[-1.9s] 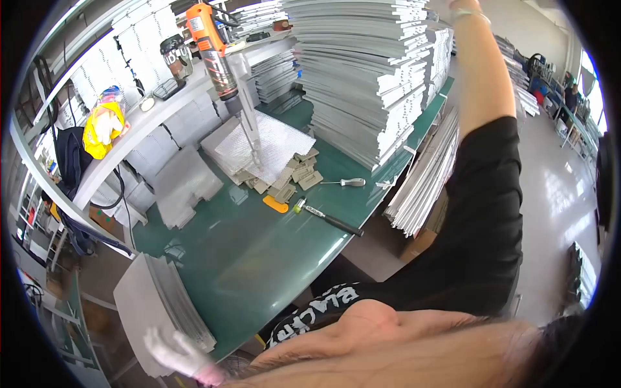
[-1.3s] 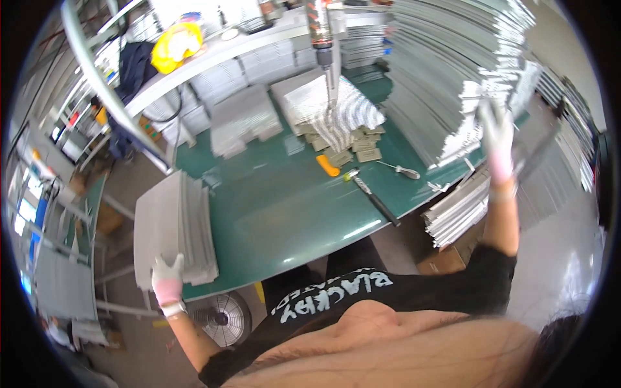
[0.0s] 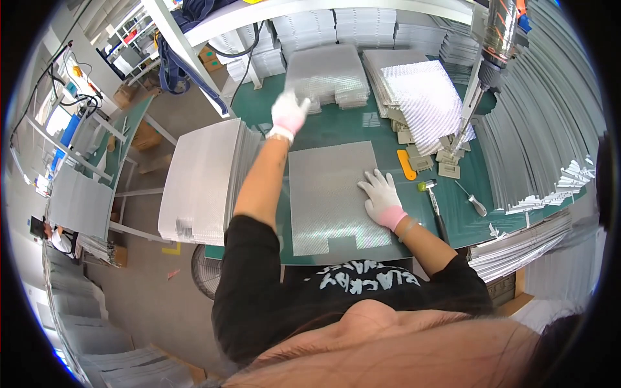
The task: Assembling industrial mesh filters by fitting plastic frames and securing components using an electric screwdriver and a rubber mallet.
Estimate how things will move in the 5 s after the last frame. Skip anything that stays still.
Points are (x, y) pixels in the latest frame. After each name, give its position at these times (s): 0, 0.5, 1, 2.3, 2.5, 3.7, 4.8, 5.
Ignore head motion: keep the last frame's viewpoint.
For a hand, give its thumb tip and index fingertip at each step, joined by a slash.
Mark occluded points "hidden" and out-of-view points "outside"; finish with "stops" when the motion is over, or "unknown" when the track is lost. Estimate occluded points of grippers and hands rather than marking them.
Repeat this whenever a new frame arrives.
thin translucent notched mesh sheet: (325, 70) (332, 71) (325, 86) (340, 186) (339, 186) (323, 228) hidden hidden
shiny silver notched mesh sheet: (427, 102) (427, 102) (427, 102) (427, 102) (427, 102) (352, 145) (342, 192) (345, 194)
left hand: (312, 100)/(296, 93) (303, 64)/(292, 60) (272, 113)/(268, 101) (309, 217)/(289, 197) (309, 217)/(289, 196) (348, 237)/(353, 213) (323, 228)/(303, 203) (320, 225)/(308, 193)
right hand: (371, 200)/(363, 182) (374, 202)/(366, 184) (376, 193)/(366, 180) (374, 214)/(384, 188) (375, 215)/(385, 190) (359, 240)/(392, 199) (380, 220)/(393, 198) (396, 191)/(406, 177)

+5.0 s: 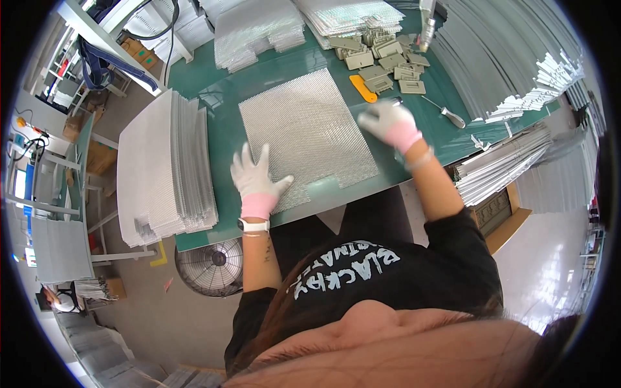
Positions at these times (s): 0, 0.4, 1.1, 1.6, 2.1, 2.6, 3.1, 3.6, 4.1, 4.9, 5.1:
shiny silver notched mesh sheet: (306, 136) (308, 162) (308, 162) (308, 162) (307, 165) (310, 166) (326, 164) (326, 170) (333, 157) (336, 140) (336, 140)
grey-beige plastic latch: hidden hidden (337, 222) (337, 221) (334, 224) (339, 225) (372, 218) (371, 210) (353, 201) (311, 169) (311, 169)
long silver frame strip: hidden hidden hidden hidden hidden hidden hidden hidden hidden (434, 207) (406, 192)
left hand: (288, 177)/(265, 145) (307, 214)/(292, 192) (309, 224)/(320, 220) (329, 227)/(335, 227) (323, 224)/(331, 225) (308, 275)/(301, 262) (359, 204)/(361, 174) (359, 206)/(361, 178) (343, 189)/(349, 167) (373, 221)/(380, 210) (248, 190)/(266, 187)
right hand: (361, 120)/(369, 104) (381, 80)/(387, 80) (342, 222)/(340, 222) (343, 219)/(343, 227) (353, 207)/(352, 216) (340, 224)/(332, 225) (379, 204)/(368, 206) (371, 199)/(364, 202) (350, 214)/(348, 216) (337, 253)/(334, 247) (409, 208)/(395, 199)

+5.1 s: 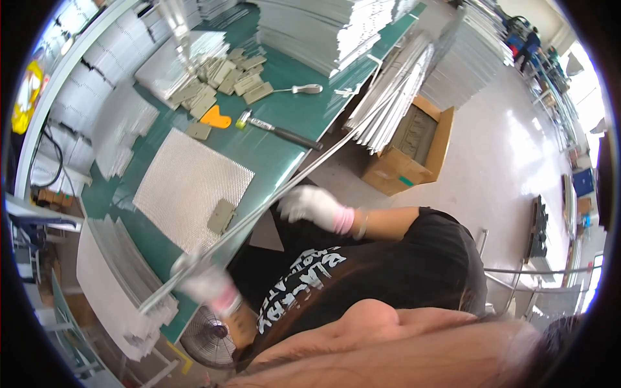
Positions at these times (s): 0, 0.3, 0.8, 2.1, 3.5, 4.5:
shiny silver notched mesh sheet: (192, 189) (192, 189) (192, 189) (192, 189) (124, 175) (77, 127)
grey-beige plastic latch: (221, 216) (221, 216) (221, 216) (221, 216) (202, 221) (151, 185)
long silver frame strip: (286, 189) (317, 249) (299, 224) (310, 226) (283, 289) (209, 245)
left hand: (172, 275)/(182, 264) (170, 315)/(187, 299) (217, 291)/(192, 294) (209, 196)/(219, 186) (165, 298)/(153, 292) (126, 251)/(113, 244)
right hand: (298, 200)/(284, 201) (385, 87)/(377, 96) (224, 128)/(223, 133) (219, 194)/(213, 184) (241, 159)/(220, 131) (186, 125)/(173, 116)

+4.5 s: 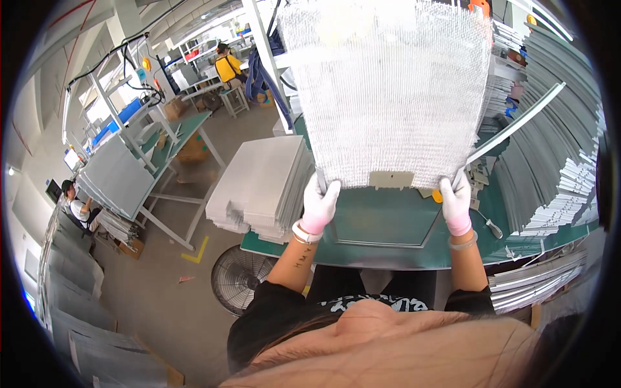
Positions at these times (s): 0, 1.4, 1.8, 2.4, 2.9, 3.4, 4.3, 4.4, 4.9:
shiny silver notched mesh sheet: (388, 97) (385, 190) (387, 188) (390, 185) (387, 193) (379, 219) (393, 240) (393, 260) (390, 291)
grey-beige plastic latch: (391, 179) (385, 233) (386, 231) (385, 226) (383, 232) (384, 234) (386, 238) (386, 239) (385, 247)
long silver frame strip: (378, 244) (386, 240) (389, 238) (386, 229) (384, 236) (376, 250) (389, 224) (388, 230) (406, 242)
left hand: (336, 183)/(334, 169) (323, 203)/(323, 190) (324, 175)/(323, 169) (319, 175)/(315, 160) (318, 188)/(319, 173) (340, 246)/(343, 233) (293, 257)/(323, 263) (304, 281)/(353, 275) (381, 272)/(392, 257)
right hand: (442, 179)/(442, 166) (439, 199)/(439, 186) (443, 177)/(444, 165) (449, 176)/(450, 163) (441, 187)/(441, 176) (414, 248)/(411, 227) (457, 234)/(454, 232) (472, 261)/(455, 262) (461, 300)/(452, 296)

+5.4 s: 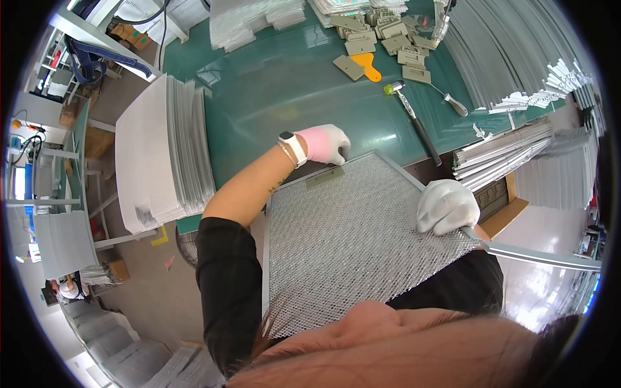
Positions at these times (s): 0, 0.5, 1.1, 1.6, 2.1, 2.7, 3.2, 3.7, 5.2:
shiny silver notched mesh sheet: (354, 241) (353, 239) (356, 239) (330, 212) (312, 146) (305, 151) (295, 179) (283, 161) (289, 172)
grey-beige plastic latch: (325, 178) (323, 178) (324, 178) (318, 177) (319, 175) (325, 187) (315, 207) (307, 202) (310, 201)
long silver frame strip: (323, 170) (322, 171) (322, 172) (318, 174) (320, 180) (279, 110) (253, 149) (237, 114) (215, 132)
left hand: (343, 161)/(343, 156) (334, 164)/(341, 159) (339, 164)/(345, 157) (207, 305)/(224, 261) (220, 187)/(210, 170) (203, 158)/(191, 143) (232, 168)/(218, 162) (216, 132)/(169, 134) (203, 159)/(167, 149)
right hand: (483, 243)/(435, 230) (481, 252)/(435, 222) (462, 250)/(438, 226) (440, 177)/(428, 163) (405, 96)/(396, 83) (406, 92)/(396, 66) (354, 128)/(306, 138) (330, 109)/(252, 109) (277, 109)/(246, 102)

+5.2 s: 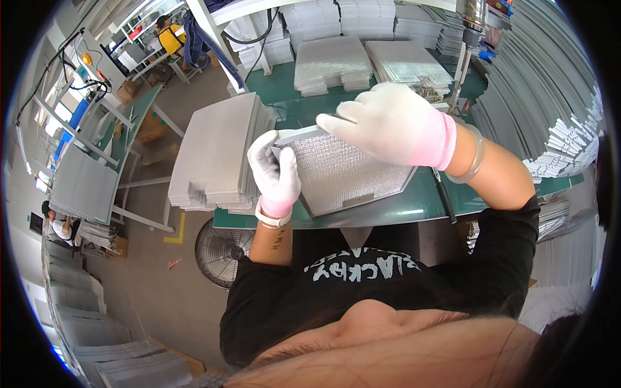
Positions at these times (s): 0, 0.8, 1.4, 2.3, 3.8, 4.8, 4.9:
shiny silver notched mesh sheet: (349, 175) (338, 179) (326, 135) (340, 141) (342, 139) stops
grey-beige plastic latch: (358, 200) (361, 205) (337, 174) (303, 133) (304, 132) (308, 126) (310, 125)
long silver frame strip: (310, 132) (314, 140) (331, 117) (350, 116) (350, 116) (339, 106) (339, 105)
black-handled mallet with yellow tip: (441, 191) (441, 191) (448, 183) (526, 154) (446, 175) stops
orange electric screwdriver with screw feeder: (473, 21) (473, 21) (473, 21) (473, 21) (465, 49) (453, 64) (455, 65)
left hand: (288, 151)/(269, 132) (282, 158)/(271, 143) (422, 154)/(441, 153) (429, 157)/(424, 130) (430, 149)/(426, 138) (434, 148)/(432, 138) (434, 147)/(434, 138)
right hand: (356, 129)/(339, 119) (349, 162)/(340, 126) (450, 196)/(453, 181) (510, 192)/(524, 157) outside (460, 24)/(449, 39) (463, 22)/(451, 34)

